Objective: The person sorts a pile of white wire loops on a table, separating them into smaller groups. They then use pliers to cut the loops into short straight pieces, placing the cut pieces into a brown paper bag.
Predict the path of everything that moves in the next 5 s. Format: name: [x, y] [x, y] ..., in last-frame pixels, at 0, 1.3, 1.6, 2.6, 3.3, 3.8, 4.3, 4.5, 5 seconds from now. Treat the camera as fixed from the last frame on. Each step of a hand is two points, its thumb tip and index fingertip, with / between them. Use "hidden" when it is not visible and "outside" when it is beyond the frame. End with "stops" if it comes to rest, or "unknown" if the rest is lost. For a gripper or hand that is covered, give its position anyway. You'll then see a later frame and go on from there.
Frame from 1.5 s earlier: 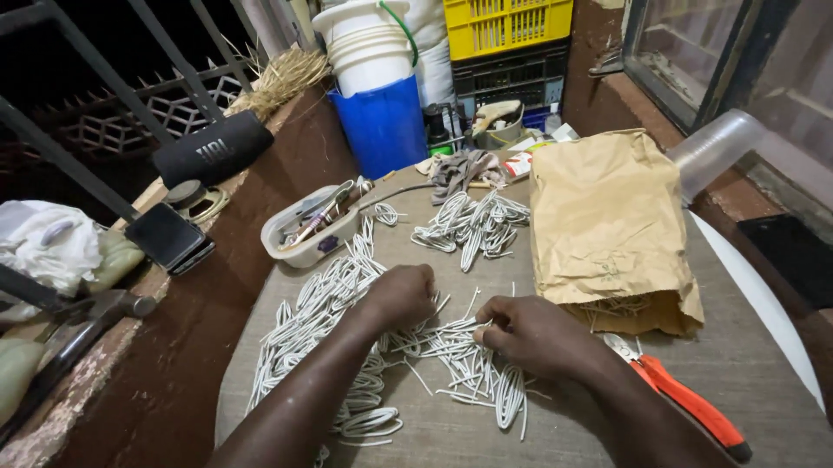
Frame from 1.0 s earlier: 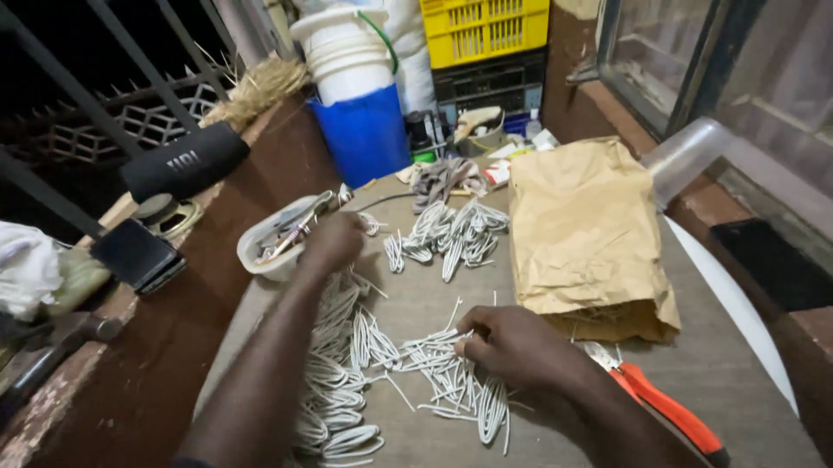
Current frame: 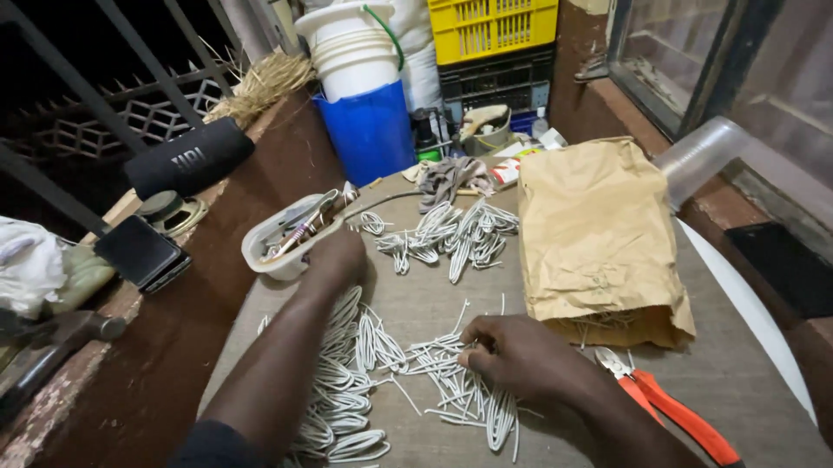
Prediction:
small bunch of white wire loops: [377, 343] [379, 353] [375, 321] [407, 272] [426, 273] stops
small bunch of white wire loops: hidden hidden hidden hidden [350, 306] [365, 306] [361, 305] [362, 306] [378, 264]
left hand: [355, 282]/[350, 259] [353, 350]/[364, 331] [363, 324]/[365, 323] [411, 280]/[392, 270] [377, 325]/[376, 313] [358, 317]/[374, 290] [341, 325]/[336, 318] [354, 320]/[354, 282] [394, 281]/[375, 269]

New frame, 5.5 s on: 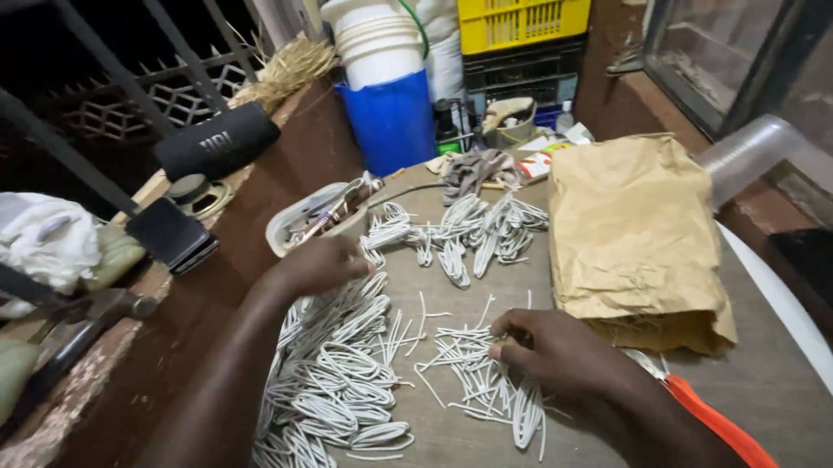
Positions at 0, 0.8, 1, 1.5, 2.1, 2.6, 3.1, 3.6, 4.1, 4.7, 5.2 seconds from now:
large bunch of white wire loops: [341, 312] [364, 305] [364, 301] [342, 257] [444, 214] [405, 231] stops
left hand: [372, 268]/[360, 271] [377, 337]/[370, 281] [369, 335]/[368, 298] [362, 268]/[340, 215] [436, 229]/[448, 178] [382, 330]/[360, 326] [397, 331]/[394, 326] [401, 351]/[406, 346] [450, 389]/[416, 384] [391, 338]/[364, 329] [375, 274]/[374, 278]
right hand: [492, 349]/[494, 345] [489, 348]/[491, 340] [491, 348]/[491, 340] [489, 348]/[490, 339] [491, 347]/[492, 344] [489, 351]/[489, 342] [498, 348]/[489, 332] [504, 339]/[496, 325] [491, 342]/[489, 334] [498, 344]/[490, 329] [501, 343]/[494, 329]

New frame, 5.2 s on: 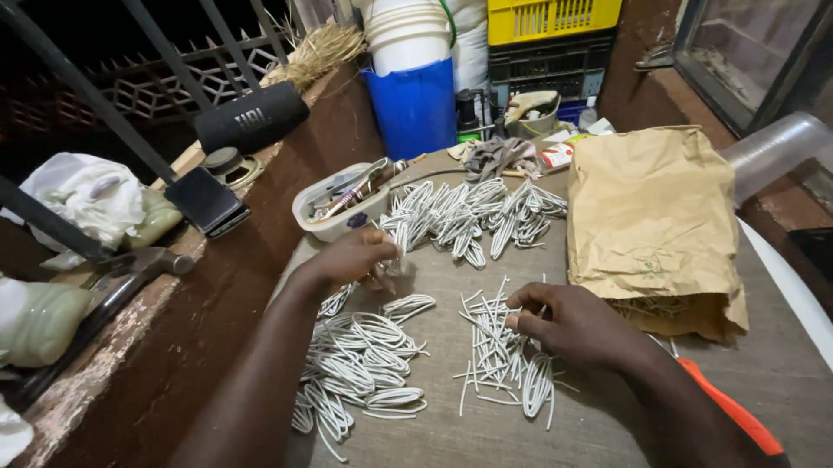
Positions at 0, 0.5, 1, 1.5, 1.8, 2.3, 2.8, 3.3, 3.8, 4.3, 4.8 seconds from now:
white wire loop: [409, 307] [416, 288] [372, 262] hidden hidden hidden hidden hidden hidden hidden hidden
bunch of white wire loops: [375, 331] [375, 331] [375, 331] [386, 305] [406, 253] [391, 229] [403, 251] [387, 243] stops
white wire loop: hidden hidden hidden hidden [414, 311] [414, 311] [414, 311] [434, 274] stops
left hand: [399, 251]/[397, 256] [423, 322]/[408, 297] [386, 274]/[378, 270] [378, 298]/[385, 289] [399, 247]/[399, 242] [404, 209]/[399, 210] [389, 275]/[389, 247] [418, 275]/[409, 269] [397, 338]/[389, 333] [468, 343]/[484, 345] [342, 317]/[347, 301]
right hand: [519, 322]/[512, 310] [517, 321]/[510, 312] [519, 322]/[510, 310] [518, 323]/[511, 314] [517, 325]/[511, 315] [515, 324]/[509, 315] [513, 325]/[508, 314] [516, 328]/[509, 317] [517, 329]/[510, 319] [512, 325]/[511, 321] [497, 325]/[496, 323]

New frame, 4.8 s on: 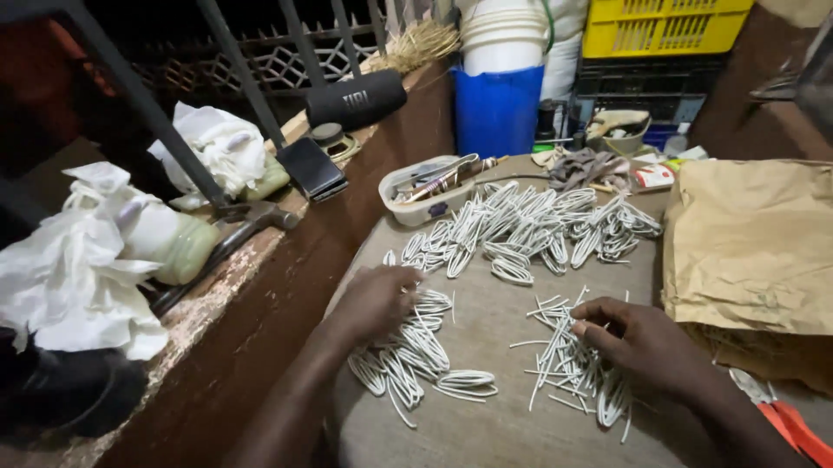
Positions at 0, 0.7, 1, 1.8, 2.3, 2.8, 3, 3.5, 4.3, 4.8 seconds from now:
bunch of white wire loops: [397, 276] [414, 264] [418, 262] [406, 250] [413, 257] [415, 260] [415, 260] [415, 260] hidden hidden
heap of white wire loops: [407, 355] [407, 355] [407, 355] [407, 355] [407, 355] [407, 355] [425, 333] [417, 332] [433, 295] [443, 288]
left hand: [423, 292]/[426, 279] [419, 274]/[417, 268] [432, 286]/[424, 280] [419, 227]/[420, 224] [392, 270]/[392, 257] [402, 376]/[371, 298] [435, 386]/[389, 292] [418, 370]/[414, 315] [434, 303]/[416, 279] [459, 326]/[437, 326]
right hand: [576, 328]/[572, 327] [577, 325]/[574, 327] [579, 324]/[577, 325] [577, 331]/[574, 330] [576, 331]/[573, 328] [580, 328]/[575, 322] [552, 344]/[549, 320] [452, 361]/[438, 325] [465, 390]/[471, 384] [517, 333]/[529, 332]

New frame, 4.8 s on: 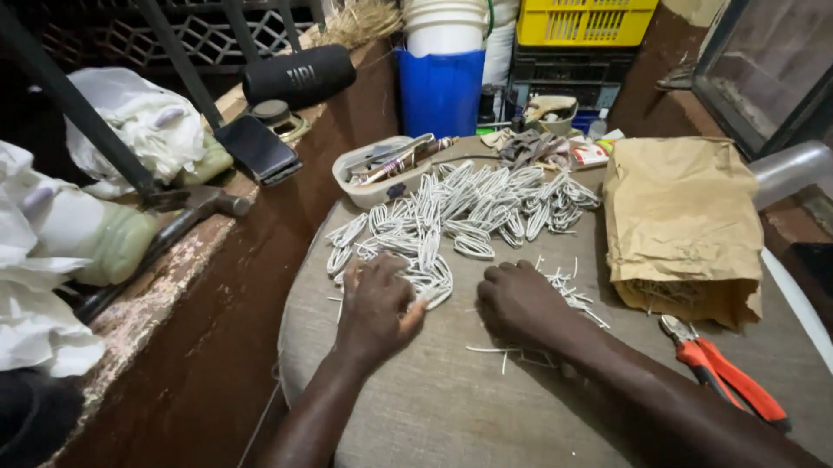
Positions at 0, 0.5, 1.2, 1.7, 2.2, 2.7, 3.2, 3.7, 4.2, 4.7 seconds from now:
orange-handled cutting pliers: [713, 368] [713, 368] [713, 368] [713, 368] [713, 368] [713, 368] [713, 368] [713, 368] [678, 350] [658, 362]
short straight white wire piece: hidden hidden hidden hidden hidden hidden hidden [324, 300] [529, 273] [536, 291]
pile of short white wire pieces: [562, 302] [528, 326] [508, 343] [518, 342] [525, 347] [523, 348] [514, 348] [513, 344] [543, 340] [543, 340]
heap of white wire loops: [410, 269] [394, 285] stops
left hand: [428, 306]/[406, 308] [422, 317]/[431, 296] [445, 237]/[463, 245] [334, 306]/[319, 316] [308, 308]/[318, 295] [329, 305]/[326, 313] [326, 294]/[346, 299] [299, 310]/[329, 293] [495, 266]/[516, 264] [503, 291]/[523, 304]
right hand: [482, 307]/[492, 304] [512, 293]/[508, 284] [539, 328]/[533, 314] [537, 333]/[532, 310] [537, 319]/[537, 294] [527, 327]/[527, 303] [501, 326]/[499, 310] [512, 329]/[508, 319] [683, 322]/[689, 305] [656, 378]/[652, 348]

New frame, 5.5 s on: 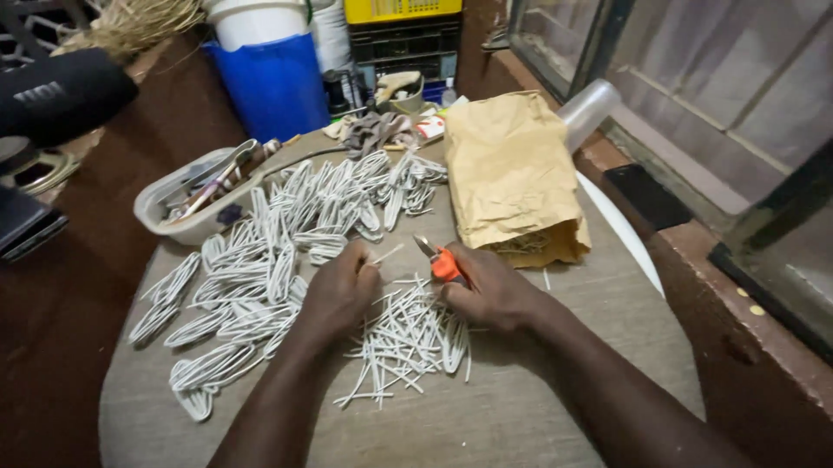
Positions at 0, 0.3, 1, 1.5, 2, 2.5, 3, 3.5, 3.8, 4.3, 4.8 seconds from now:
orange-handled cutting pliers: [448, 270] [463, 306] [477, 299] [528, 314] [559, 309] [554, 310] [545, 317] [521, 334] [515, 335] [511, 337] [522, 342]
white wire loop with a loose end: [454, 346] [454, 346] [454, 346] [454, 346] [439, 351] [431, 331] [361, 303] [290, 273] stops
short straight white wire piece: [385, 256] [385, 256] [419, 261] [437, 279] [457, 300] [461, 297] [465, 294] [468, 292] [461, 291] [476, 298] [493, 304]
left hand: [379, 267]/[373, 273] [379, 261]/[379, 282] [413, 272]/[412, 279] [455, 295]/[461, 314] [434, 310]/[439, 311] [419, 299]/[426, 299] [290, 238]/[299, 250] [457, 312]/[476, 325] [445, 315]/[469, 328] [455, 318]/[472, 338] [473, 325]/[476, 346]
right hand: [440, 292]/[444, 275] [470, 333]/[459, 302] [461, 315]/[471, 307] [504, 331]/[520, 345] [532, 319]/[530, 309] [530, 321]/[530, 314] [519, 331]/[524, 331] [507, 354]/[503, 346] [502, 357]/[497, 351] [498, 360]/[496, 353] [495, 362]/[492, 334]

